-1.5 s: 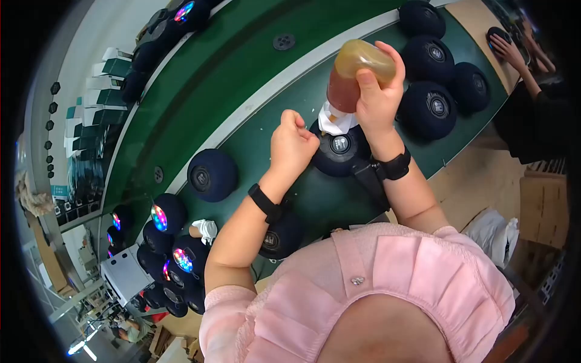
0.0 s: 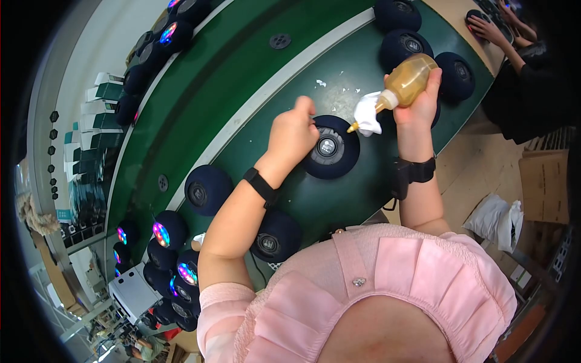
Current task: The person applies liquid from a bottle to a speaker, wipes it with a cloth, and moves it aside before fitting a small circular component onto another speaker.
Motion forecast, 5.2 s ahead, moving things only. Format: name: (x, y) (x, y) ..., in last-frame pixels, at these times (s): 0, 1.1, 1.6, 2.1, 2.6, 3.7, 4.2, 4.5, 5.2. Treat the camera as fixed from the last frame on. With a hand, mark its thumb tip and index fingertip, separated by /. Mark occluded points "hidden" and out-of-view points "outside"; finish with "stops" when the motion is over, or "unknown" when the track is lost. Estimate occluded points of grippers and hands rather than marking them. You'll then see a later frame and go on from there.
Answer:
glue squeeze bottle with tissue-wrapped nozzle: (402, 86) (353, 80) (400, 86) (393, 79) (353, 66) (397, 80) (418, 92) (412, 90) (365, 70)
navy ball speaker with exposed driver: (330, 147) (333, 143) (331, 138) (331, 143) (336, 144) (340, 141) (344, 144) (340, 145) (342, 133)
left hand: (310, 122)/(310, 110) (307, 139)/(292, 130) (313, 133)/(300, 123) (311, 124)/(313, 112) (309, 130)/(296, 117) (312, 134)/(300, 124) (336, 123)/(334, 111) (323, 120)/(324, 110) (312, 127)/(298, 117)
right hand: (439, 72)/(414, 62) (366, 61)/(381, 49) (436, 72)/(409, 62) (431, 62)/(409, 52) (370, 40)/(371, 34) (433, 67)/(406, 56) (452, 80)/(427, 68) (449, 78)/(428, 66) (384, 48)/(392, 42)

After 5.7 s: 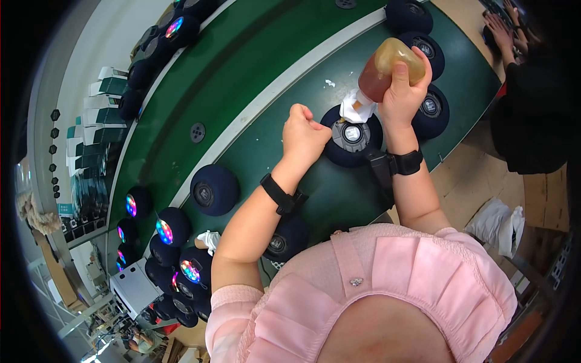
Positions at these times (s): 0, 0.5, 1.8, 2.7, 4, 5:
glue squeeze bottle with tissue-wrapped nozzle: (381, 75) (383, 77) (471, 123) (369, 143) (301, 157) (353, 211)
navy ball speaker with exposed driver: (351, 136) (351, 136) (397, 81) (403, 79) stops
navy ball speaker with exposed driver: (214, 190) (214, 190) (214, 190) (215, 191) hidden (293, 135)
left hand: (322, 129)/(308, 118) (322, 128)/(308, 117) (390, 93)/(370, 68) (216, 201)/(187, 172) (323, 179)/(300, 121) (379, 225)/(360, 197)
right hand: (398, 58)/(412, 49) (405, 65)/(415, 55) (500, 121)/(483, 102) (391, 112)/(364, 120) (326, 113)/(275, 143) unknown

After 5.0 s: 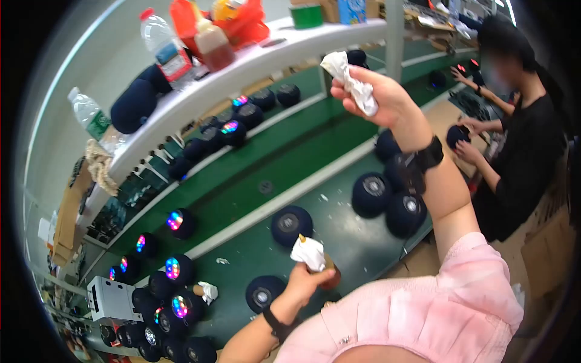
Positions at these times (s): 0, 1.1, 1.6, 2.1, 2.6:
glue squeeze bottle with tissue-wrapped nozzle: (318, 265) (328, 257) stops
crumpled white cloth: (350, 82) (417, 173) (400, 175) stops
left hand: (333, 272)/(323, 257) (383, 269)/(381, 259) (398, 261)/(396, 252) (390, 268)/(387, 262) (387, 270)/(383, 265)
right hand: (352, 67)/(335, 75) (417, 172)/(415, 168) (403, 177)/(401, 175) stops

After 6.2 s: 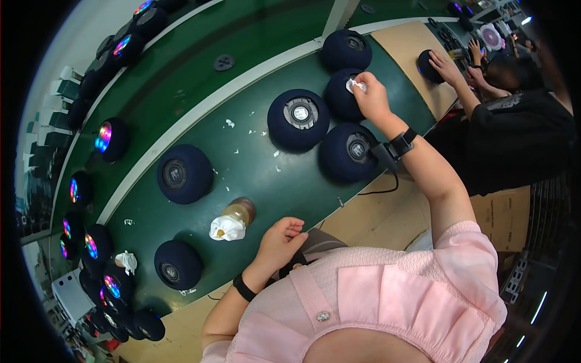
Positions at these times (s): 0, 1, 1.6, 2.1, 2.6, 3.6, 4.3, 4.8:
crumpled white cloth: (355, 85) (358, 82) (349, 87) (349, 72) (354, 68) (372, 92) (357, 82) (353, 85)
right hand: (350, 85)/(355, 82) (353, 83)/(359, 81) (348, 88)/(353, 84) (347, 75)/(352, 68) (350, 71)/(352, 63) (370, 92)/(373, 89) (354, 82)/(358, 80) (352, 85)/(359, 83)

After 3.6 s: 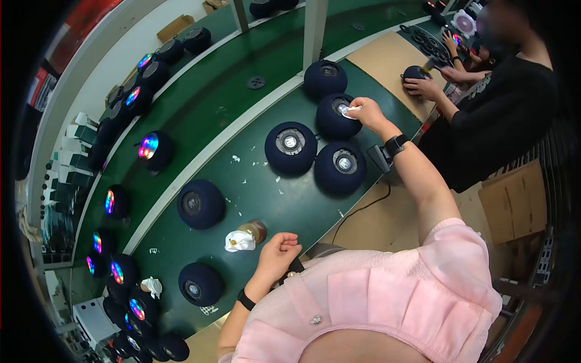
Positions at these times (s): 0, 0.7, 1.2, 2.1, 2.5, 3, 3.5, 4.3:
crumpled white cloth: (350, 111) (333, 105) (331, 108) (352, 93) (338, 103) (340, 99) (330, 102) (326, 107)
right hand: (347, 111)/(350, 108) (331, 106)/(335, 103) (330, 109)/(336, 106) (347, 90)/(347, 93) (331, 105)/(337, 102) (335, 99)/(339, 97) (335, 105)/(331, 102) (333, 113)/(329, 110)

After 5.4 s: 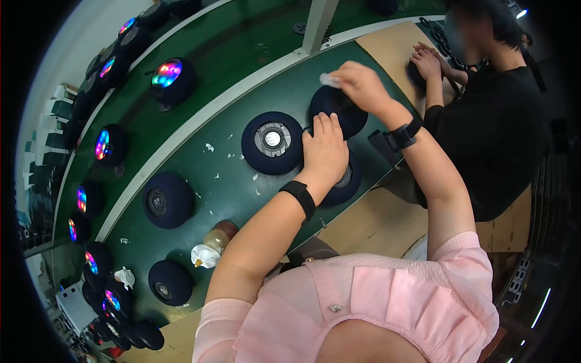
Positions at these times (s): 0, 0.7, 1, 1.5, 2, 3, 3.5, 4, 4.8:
crumpled white cloth: (330, 81) (353, 75) hidden hidden hidden hidden hidden hidden hidden
navy ball speaker with colorful LEDs: (172, 80) (172, 80) (172, 80) (172, 80) (172, 80) (202, 40) (164, 77) (185, 82) (203, 133)
small dark round plastic cover: (165, 106) (165, 106) (165, 106) (165, 106) (165, 106) (165, 106) (151, 110) (191, 90) (181, 96)
left hand: (342, 141)/(332, 114) (345, 141)/(329, 115) (358, 224)/(356, 184) (206, 343)/(187, 316) (94, 316)/(82, 289) (134, 135)/(141, 136) (142, 119)/(144, 120) (176, 97)/(175, 95) (180, 112)/(181, 101)
right hand: (337, 83)/(331, 80) (357, 70)/(355, 69) unknown

